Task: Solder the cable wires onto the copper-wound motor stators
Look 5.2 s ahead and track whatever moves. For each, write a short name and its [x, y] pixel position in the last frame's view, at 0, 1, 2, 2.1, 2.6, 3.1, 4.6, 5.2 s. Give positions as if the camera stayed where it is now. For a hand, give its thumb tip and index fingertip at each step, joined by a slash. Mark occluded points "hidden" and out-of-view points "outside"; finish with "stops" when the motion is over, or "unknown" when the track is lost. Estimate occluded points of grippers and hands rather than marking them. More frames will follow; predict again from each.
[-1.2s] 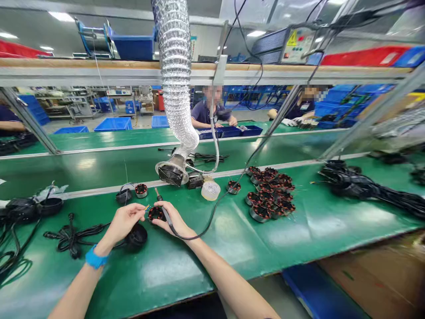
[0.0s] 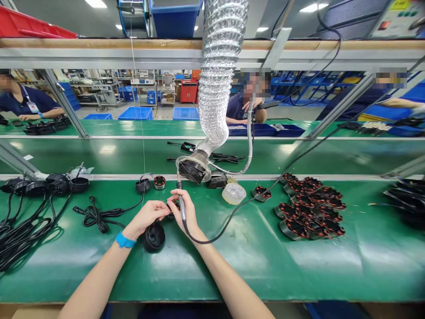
soldering iron: [182, 206] [190, 204] [191, 208] [191, 208] [192, 207] [189, 206] [178, 211] [191, 215]
left hand: [172, 211]/[167, 215] [163, 202]/[161, 206] [163, 201]/[162, 205] [163, 202]/[161, 205] [163, 201]/[161, 206] [163, 202]/[162, 206] [164, 206]/[158, 210] [164, 208]/[158, 211]
right hand: [170, 201]/[172, 193] [181, 197]/[176, 193] [180, 200]/[173, 202] [180, 200]/[173, 202] [183, 199]/[176, 200] [180, 198]/[174, 198] [170, 204]/[166, 195] [179, 208]/[174, 210]

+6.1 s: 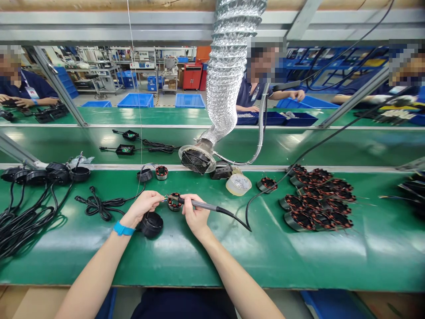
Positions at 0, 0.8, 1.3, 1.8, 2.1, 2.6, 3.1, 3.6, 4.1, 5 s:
soldering iron: [198, 205] [177, 201] [177, 204] [180, 207] [184, 203] [185, 203] [206, 206] [199, 209] [207, 204] [181, 200]
right hand: [187, 196]/[180, 197] [170, 198]/[165, 186] [172, 200]/[165, 191] [173, 207]/[168, 194] [175, 201]/[174, 189] [172, 205]/[176, 187] [195, 196]/[186, 198] [189, 200]/[180, 204] [197, 194]/[187, 196] [171, 205]/[171, 187]

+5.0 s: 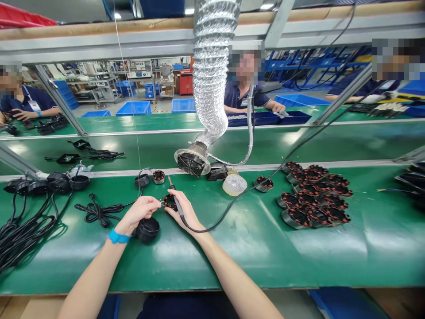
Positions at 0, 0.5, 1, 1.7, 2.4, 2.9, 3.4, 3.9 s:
soldering iron: [177, 203] [175, 203] [178, 202] [177, 203] [205, 216] [304, 226] [303, 218] [300, 218]
copper-wound stator: [169, 202] [170, 204] [173, 202] [171, 202] [166, 195] [164, 193] [166, 183] [182, 139]
copper-wound stator: [295, 219] [295, 219] [295, 219] [295, 219] [295, 219] [291, 215] [291, 209] [296, 217]
black cable with two caps: [121, 215] [122, 216] [147, 197] [122, 216] [120, 207] [117, 202] [142, 179] [165, 141]
thin solder wire: [139, 168] hidden hidden [137, 160] [139, 157] stops
left hand: [165, 204]/[157, 208] [165, 205]/[158, 211] [158, 203]/[154, 210] [164, 197]/[157, 205] [151, 173]/[151, 182] [169, 194]/[166, 183] [165, 186]/[164, 179] [181, 143]/[177, 137]
right hand: [167, 209]/[167, 191] [165, 211]/[168, 192] [164, 211]/[168, 190] [168, 210]/[169, 193] [190, 210]/[190, 193] [300, 228]/[291, 212] [294, 214]/[292, 204] [293, 213]/[290, 206]

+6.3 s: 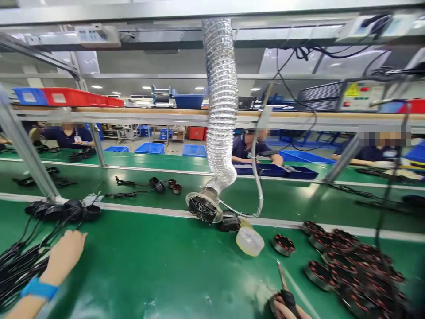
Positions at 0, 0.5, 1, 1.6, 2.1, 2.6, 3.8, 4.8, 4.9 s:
soldering iron: hidden hidden [250, 296] [201, 258] [190, 244] [192, 253] [193, 252] [196, 250] [197, 249]
copper-wound stator: hidden hidden [235, 303] [197, 253] [187, 249] [190, 250] [189, 245] stops
black cable with two caps: [50, 241] [42, 255] [85, 276] [115, 291] [115, 291] [115, 291] [115, 291] [117, 288] [116, 286]

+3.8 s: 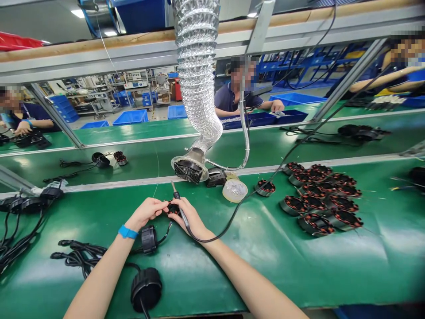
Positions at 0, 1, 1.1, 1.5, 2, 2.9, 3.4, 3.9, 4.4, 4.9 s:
soldering iron: [182, 212] [184, 210] [185, 209] [184, 207] [179, 206] [178, 209] [176, 210] [169, 214] [176, 210] [178, 210]
black cable with two caps: [110, 259] [110, 259] [108, 258] [99, 258] [104, 257] [103, 258] [106, 256] [138, 239] [124, 246] [107, 254]
thin solder wire: [158, 173] [158, 173] [158, 173] [157, 173] [155, 173] [146, 179] [150, 180] [149, 184] [145, 182] [141, 179]
left hand: [169, 201]/[165, 212] [169, 218]/[168, 219] [176, 236]/[173, 230] [151, 198]/[155, 203] [160, 202]/[160, 204] [161, 205]/[162, 208] [162, 205]/[163, 208] [165, 212]/[165, 210] unknown
right hand: [170, 215]/[170, 204] [171, 211]/[172, 201] [173, 211]/[174, 201] [172, 212]/[175, 202] [164, 204]/[166, 195] [164, 203]/[167, 197] [164, 206]/[165, 200] [157, 210]/[158, 203] [165, 208]/[164, 199] [169, 205]/[167, 198]

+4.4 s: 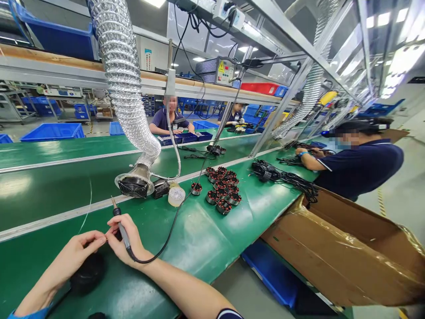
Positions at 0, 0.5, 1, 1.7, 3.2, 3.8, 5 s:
soldering iron: [123, 232] [124, 231] [143, 222] [141, 223] [115, 234] [131, 225] [141, 222]
black cable with two caps: [41, 317] outside outside outside outside stops
thin solder wire: [78, 210] [72, 207] [74, 203] [74, 202] [75, 203] stops
right hand: [108, 234]/[107, 225] [114, 229]/[111, 222] [129, 218]/[123, 223] [126, 221]/[120, 226] [109, 230]/[98, 220] [119, 222]/[115, 217] [127, 220]/[123, 226]

